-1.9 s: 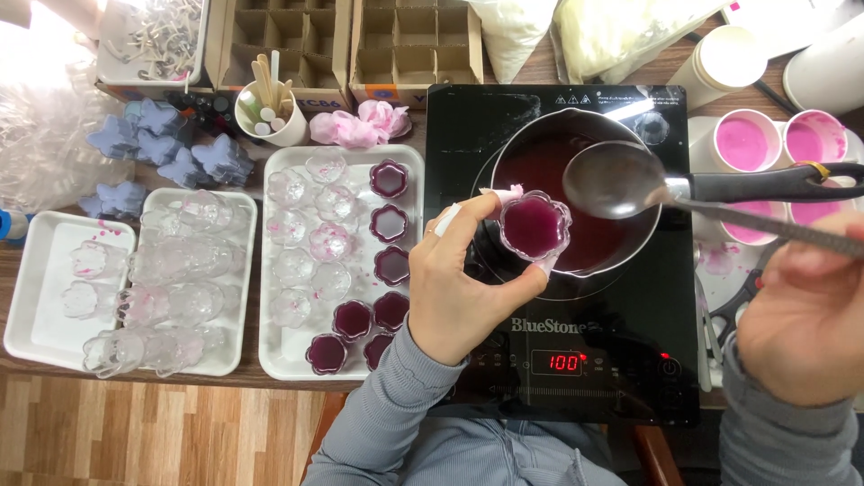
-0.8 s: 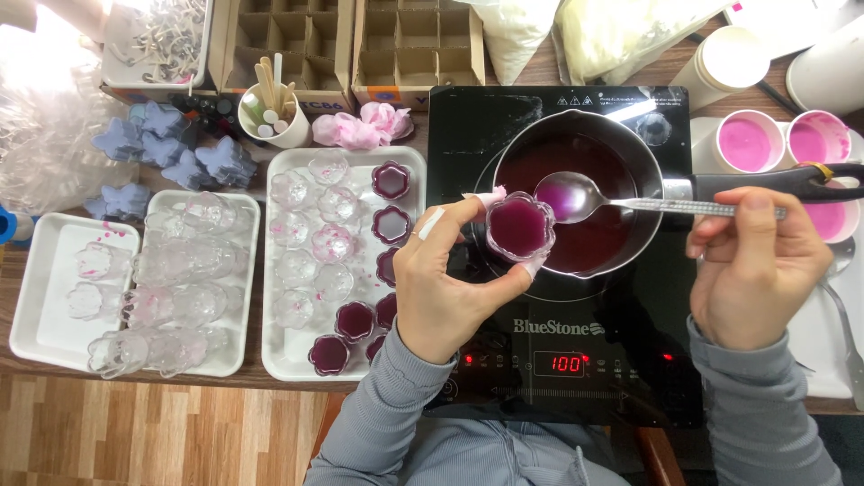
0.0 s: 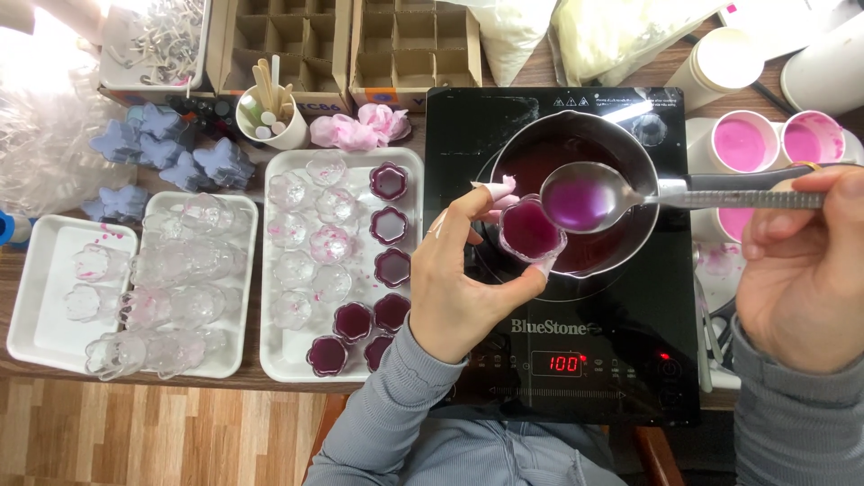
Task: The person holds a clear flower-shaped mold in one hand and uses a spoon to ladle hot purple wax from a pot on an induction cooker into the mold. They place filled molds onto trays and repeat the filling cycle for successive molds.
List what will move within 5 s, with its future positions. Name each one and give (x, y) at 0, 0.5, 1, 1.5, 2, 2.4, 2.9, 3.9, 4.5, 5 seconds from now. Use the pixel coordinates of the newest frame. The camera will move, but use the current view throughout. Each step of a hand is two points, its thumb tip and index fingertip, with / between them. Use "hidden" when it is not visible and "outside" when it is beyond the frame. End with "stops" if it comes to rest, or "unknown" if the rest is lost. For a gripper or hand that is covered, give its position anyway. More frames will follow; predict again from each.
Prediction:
metal spoon: (682, 198) (660, 236) (612, 281) (668, 235) (662, 214) (645, 214) (692, 186) (627, 285) (689, 183) (651, 206)
left hand: (539, 263)/(500, 186) (542, 264)/(500, 188) (539, 263)/(480, 189) (537, 266)/(475, 194) (531, 267)/(466, 202) (531, 268)/(474, 203) (531, 267)/(476, 203) (540, 263)/(491, 199) stops
right hand: (840, 208)/(796, 222) (839, 267)/(780, 269) (694, 367)/(730, 364) (860, 291)/(809, 281) (775, 224)/(746, 235) (736, 205)/(706, 215) (845, 192)/(802, 213) (730, 379)/(773, 372) (839, 209)/(793, 218) (735, 195)/(708, 208)

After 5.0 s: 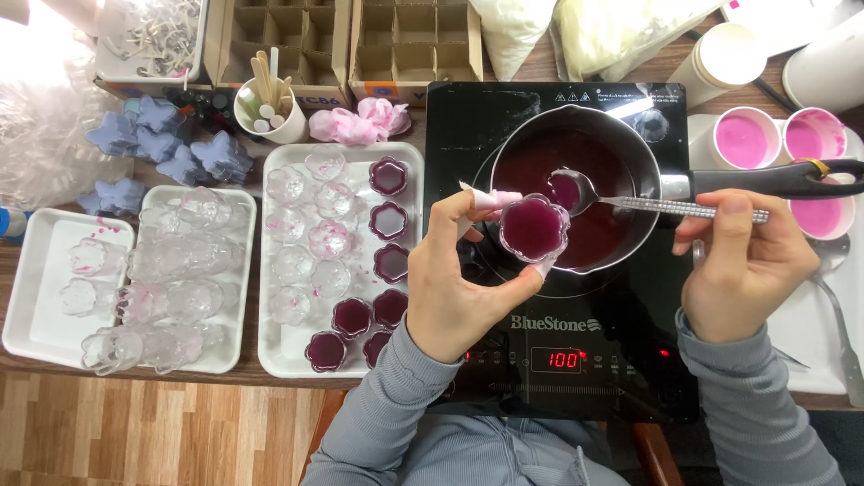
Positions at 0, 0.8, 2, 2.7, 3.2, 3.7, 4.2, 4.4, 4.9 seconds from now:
metal spoon: (648, 204) (683, 188) (648, 263) (623, 283) (654, 252) (598, 228) (517, 244) (488, 257) (426, 270)
clear flower-shaped mold: (533, 228) (535, 226) (538, 227) (536, 229) (522, 237) (468, 261) (388, 294) (361, 312) (314, 331)
left hand: (538, 264)/(490, 200) (538, 263)/(490, 202) (543, 260)/(491, 199) (540, 264)/(480, 204) (531, 268)/(464, 208) (483, 288)/(406, 233) (409, 319)/(328, 280) (384, 332)/(304, 298) (339, 354)/(257, 328)
right hand: (731, 193)/(705, 206) (795, 204)/(767, 215) (771, 342)/(805, 327) (709, 374)/(748, 374) (861, 311)/(816, 279) (778, 216)/(721, 247) (654, 217)/(619, 245) (606, 226)/(579, 249) (520, 238)/(495, 260)

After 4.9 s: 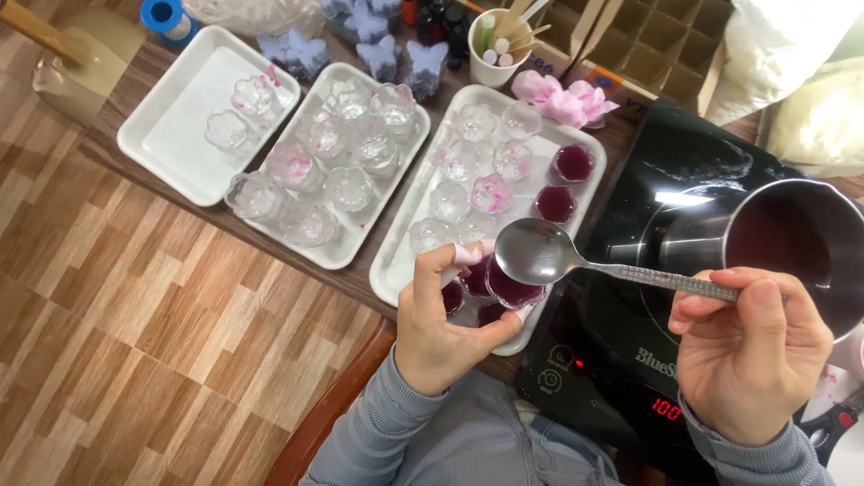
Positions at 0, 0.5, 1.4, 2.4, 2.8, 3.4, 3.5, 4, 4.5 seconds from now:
metal spoon: (621, 271) (581, 272) (532, 271) (521, 273) (522, 273) (520, 273) (516, 272) (467, 268) (409, 269)
clear flower-shaped mold: (514, 279) (430, 278) (363, 270) (365, 262) (374, 261) (376, 261) (376, 261) (379, 258) (389, 258)
left hand: (519, 310)/(466, 251) (467, 310)/(411, 259) (414, 304)/(364, 266) (414, 297)/(370, 266) (420, 296)/(375, 262) stops
right hand: (768, 286)/(722, 294) (705, 280)/(667, 289) (631, 274)/(602, 281) (613, 273)/(587, 280) (613, 272)/(588, 279) (612, 267)/(585, 276) (602, 270)/(579, 277) (530, 264)/(530, 262) (424, 276)/(436, 277)

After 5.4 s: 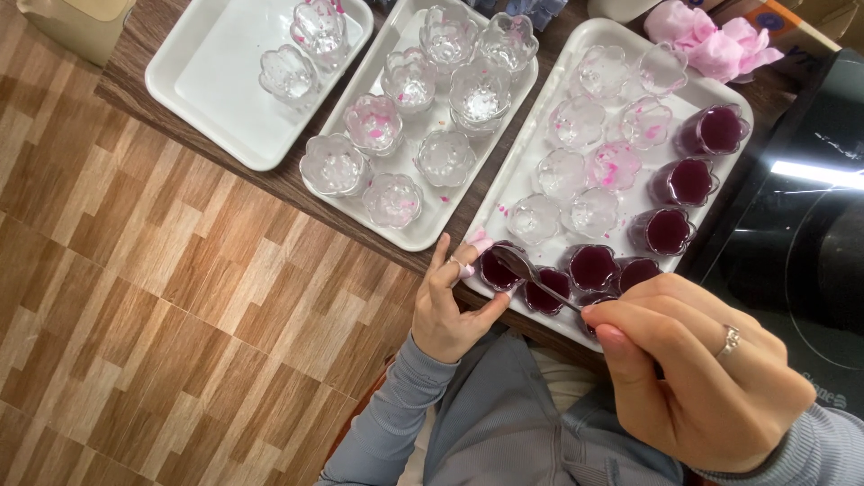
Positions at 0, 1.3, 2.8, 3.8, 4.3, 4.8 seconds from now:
metal spoon: (563, 300) (624, 286) (647, 298) (731, 310) (744, 323) (749, 329)
clear flower-shaped mold: (501, 266) (544, 311) stops
clear flower-shaped mold: (535, 219) (535, 219) (538, 210) (563, 232) (662, 299) (798, 358)
left hand: (507, 289)/(466, 264) (474, 276)/(453, 260) (536, 242)/(550, 166) (580, 270)/(530, 195) (686, 345)/(644, 242) (805, 397)/(814, 306)
right hand: (596, 303)/(603, 309) (700, 265)/(689, 269) (716, 282)/(705, 290) outside/(815, 343) unknown

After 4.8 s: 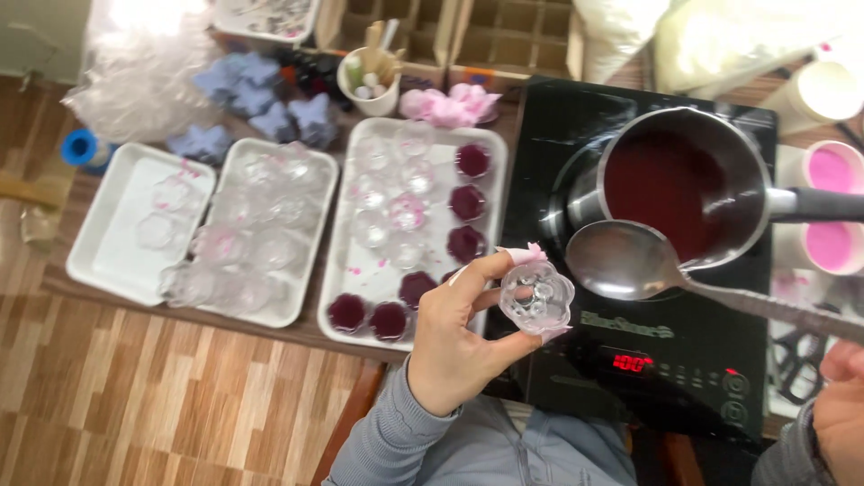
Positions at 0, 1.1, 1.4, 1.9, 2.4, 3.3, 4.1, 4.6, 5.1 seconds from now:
metal spoon: (709, 290) (693, 262) (691, 261) (711, 257) (721, 257) (771, 246) (737, 281) (749, 252) (707, 258)
clear flower-shaped mold: (536, 296) (583, 290) (583, 286) (581, 272) (599, 248) (660, 227) (654, 228) (622, 222) (591, 252)
left hand: (549, 325)/(525, 252) (594, 322)/(555, 252) (590, 320)/(552, 255) (586, 308)/(548, 236) (592, 287)/(578, 210) (666, 263)/(652, 143) (650, 261)/(629, 156) (616, 259)/(612, 180) (583, 287)/(577, 216)
right hand: (846, 367)/(834, 369) (800, 276)/(765, 276) (803, 281)/(768, 276) (845, 282)/(805, 290) (853, 283)/(812, 289) outside outside outside (808, 271)/(772, 271)

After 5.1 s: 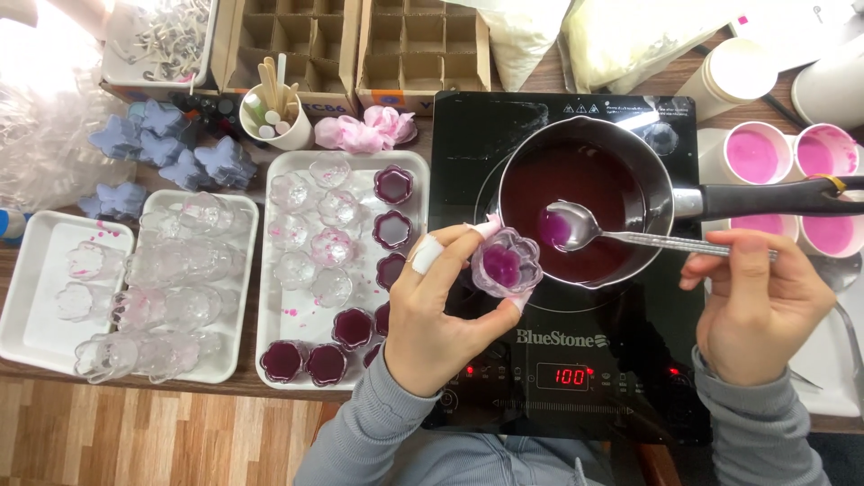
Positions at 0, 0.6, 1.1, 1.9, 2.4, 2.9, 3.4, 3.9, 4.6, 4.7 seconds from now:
metal spoon: (648, 239) (676, 217) (712, 193) (673, 246) (686, 207) (640, 234) (667, 209) (714, 181) (694, 225) (682, 236)
clear flower-shaped mold: (506, 262) (515, 246) (552, 219) (558, 216) (531, 224) (505, 227) (514, 224) (562, 210) (571, 211) (569, 211)
left hand: (511, 295)/(489, 225) (520, 280)/(498, 204) (556, 255)/(521, 162) (562, 249)/(522, 162) (538, 260)/(486, 180) (513, 262)/(452, 184) (526, 259)/(466, 177) (571, 244)/(534, 153) (582, 244)/(535, 150) (579, 241)/(533, 152)
right hand: (745, 242)/(713, 245) (806, 223)/(770, 242) outside/(830, 231) (863, 345)/(820, 299) (838, 243)/(798, 244) (735, 226)/(704, 235) (795, 213)/(761, 232) outside/(828, 224) outside/(825, 278) outside/(824, 296)

